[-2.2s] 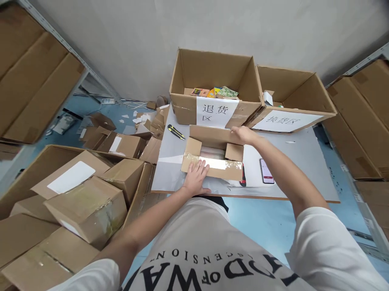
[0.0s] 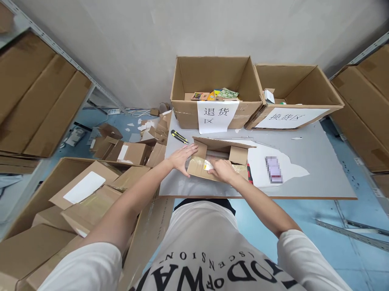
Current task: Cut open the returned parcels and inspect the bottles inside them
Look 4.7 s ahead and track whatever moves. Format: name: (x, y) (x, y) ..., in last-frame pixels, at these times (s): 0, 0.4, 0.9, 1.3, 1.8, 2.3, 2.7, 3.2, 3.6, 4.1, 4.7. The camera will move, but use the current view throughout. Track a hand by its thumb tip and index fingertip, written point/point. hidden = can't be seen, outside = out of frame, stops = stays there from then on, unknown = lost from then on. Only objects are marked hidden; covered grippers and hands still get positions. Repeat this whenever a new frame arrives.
long taped cardboard box: (219, 161) (220, 161) (220, 161) (220, 161) (220, 162) (218, 160) (226, 155) (215, 155) (215, 158) (215, 163) (216, 155)
left hand: (189, 176)/(198, 150) (190, 176)/(198, 150) (191, 177)/(197, 148) (191, 177)/(198, 148) (192, 176)/(197, 149) (204, 162)/(205, 149) (225, 157)/(229, 155) (224, 156)/(237, 152) (224, 147)/(236, 149) (217, 147)/(231, 146) (209, 176)/(206, 172)
right hand: (208, 172)/(212, 166) (209, 172)/(213, 167) (191, 164)/(197, 155) (189, 159)/(192, 159) (192, 170)/(192, 162) (232, 168)/(237, 164) (235, 164)/(239, 163) (226, 168)/(232, 163) (227, 172)/(234, 172) (235, 200)/(229, 193) (226, 174)/(221, 169)

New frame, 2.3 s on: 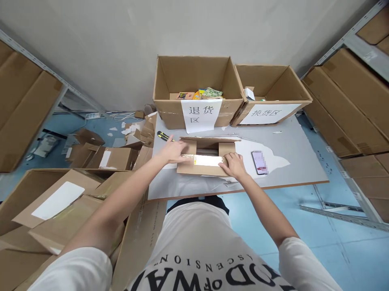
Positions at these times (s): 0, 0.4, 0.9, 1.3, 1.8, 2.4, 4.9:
long taped cardboard box: (207, 157) (215, 151) (205, 151) (206, 153) (205, 159) (204, 153) (200, 154)
left hand: (193, 160)/(193, 147) (213, 153)/(217, 151) (213, 153)/(224, 148) (212, 144)/(223, 145) (205, 144)/(218, 143) (199, 173)/(195, 170) (191, 179)/(179, 149)
right hand: (220, 164)/(225, 159) (223, 160)/(227, 159) (215, 164)/(221, 159) (216, 168)/(223, 167) (225, 194)/(219, 188) (215, 170)/(210, 165) (210, 156)/(211, 153)

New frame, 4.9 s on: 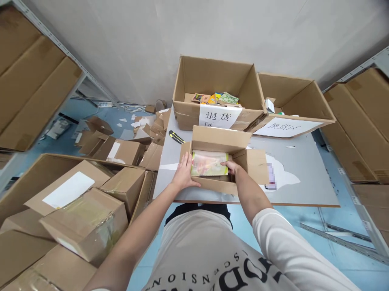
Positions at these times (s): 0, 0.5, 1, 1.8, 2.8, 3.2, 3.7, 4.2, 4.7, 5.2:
long taped cardboard box: (215, 164) (219, 167) (218, 171) (230, 180) stops
yellow-green picture book: (210, 164) (219, 161) (244, 147) (224, 153) (249, 168) (247, 162) (239, 160) (235, 166) (236, 166) (236, 150)
translucent white plastic sleeve: (210, 164) (219, 158) (261, 145) (258, 163) (164, 135) (142, 138) (164, 182) stops
left hand: (200, 187)/(191, 154) (200, 186)/(191, 153) (211, 175)/(196, 150) (214, 164)/(209, 155) (152, 150)/(149, 141) (142, 146)/(116, 142) (222, 168)/(220, 154) (216, 170)/(215, 158) (214, 170)/(210, 158) (240, 191)/(238, 167)
right hand: (220, 164)/(220, 161) (235, 165)/(235, 157) (258, 166)/(264, 156) (271, 156)/(264, 148) (266, 177)/(263, 167) (263, 172)/(259, 164) (263, 167)/(253, 160) (257, 172)/(250, 164) (259, 173)/(253, 163) (239, 182)/(237, 164)

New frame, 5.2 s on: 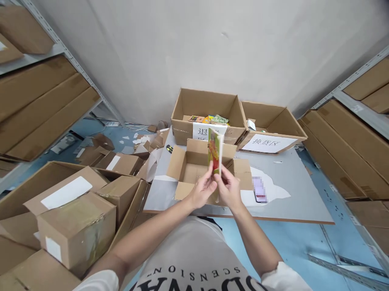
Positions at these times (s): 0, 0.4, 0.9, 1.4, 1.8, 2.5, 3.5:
yellow-green picture book: (215, 152) (206, 165) (215, 169) (215, 168) (218, 167) (212, 156) (213, 167)
left hand: (216, 183)/(217, 166) (198, 170)/(200, 163) (202, 174)/(202, 164) (201, 170)/(202, 161) (201, 169)/(203, 160) (204, 165)/(208, 161) (199, 164)/(200, 163)
right hand: (217, 178)/(216, 164) (220, 177)/(222, 163) (233, 174)/(230, 168) (235, 173)/(230, 166) (235, 172)/(231, 164) (213, 176)/(209, 163) (230, 169)/(225, 163)

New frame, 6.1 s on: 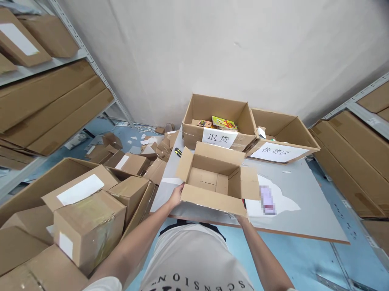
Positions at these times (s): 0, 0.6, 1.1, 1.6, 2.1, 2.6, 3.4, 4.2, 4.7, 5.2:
long taped cardboard box: (214, 180) (169, 159) (150, 146) (152, 152) stops
small cardboard box with white label: (46, 271) (46, 271) (46, 271) (46, 271) (46, 271) (46, 271) (46, 271) outside (59, 260) (158, 206)
left hand: (194, 194)/(193, 189) (138, 179)/(137, 175) (117, 159)/(120, 151) (114, 163)/(111, 154) (65, 190)/(62, 180) outside outside outside outside (118, 250)/(121, 218)

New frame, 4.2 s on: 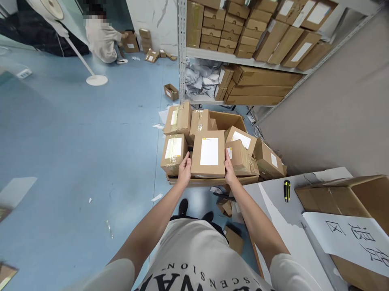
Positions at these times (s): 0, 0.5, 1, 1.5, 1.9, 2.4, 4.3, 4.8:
small cardboard box with white label: (208, 154) (229, 159) (279, 204) (297, 258) (292, 257) (291, 257) (289, 251) (287, 250)
left hand: (189, 159)/(192, 155) (213, 160)/(217, 149) (272, 200)/(278, 187) (299, 253)/(305, 242) (299, 249)/(298, 242) (296, 250)/(296, 243) unknown
right hand: (226, 161)/(225, 149) (247, 178)/(252, 164) (312, 243)/(314, 225) outside outside/(321, 286) (319, 286)/(315, 280) (337, 277)/(323, 278) unknown

